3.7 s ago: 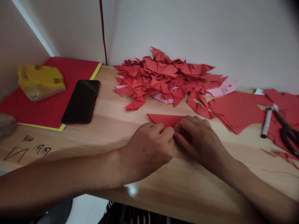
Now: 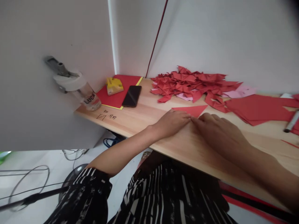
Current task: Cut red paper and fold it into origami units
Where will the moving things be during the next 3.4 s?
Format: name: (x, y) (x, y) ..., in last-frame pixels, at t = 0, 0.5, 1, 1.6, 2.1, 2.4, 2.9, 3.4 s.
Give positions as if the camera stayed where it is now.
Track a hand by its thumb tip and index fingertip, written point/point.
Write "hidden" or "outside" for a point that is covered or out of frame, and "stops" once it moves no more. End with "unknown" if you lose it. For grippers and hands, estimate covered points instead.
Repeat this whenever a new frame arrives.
red paper triangle: (192, 111) (192, 111) (193, 115) (191, 114) (191, 117) (192, 117) (190, 116) (190, 116)
left hand: (187, 122)/(190, 120) (190, 122)/(189, 121) (188, 122)/(188, 125) (179, 119)/(187, 117) (185, 122)/(190, 124) stops
right hand: (206, 125)/(197, 123) (206, 125)/(197, 122) (203, 120)/(200, 123) (197, 119)/(194, 121) (200, 116)/(200, 121) (199, 115)/(200, 119) (198, 114)/(199, 119) (196, 114)/(200, 118)

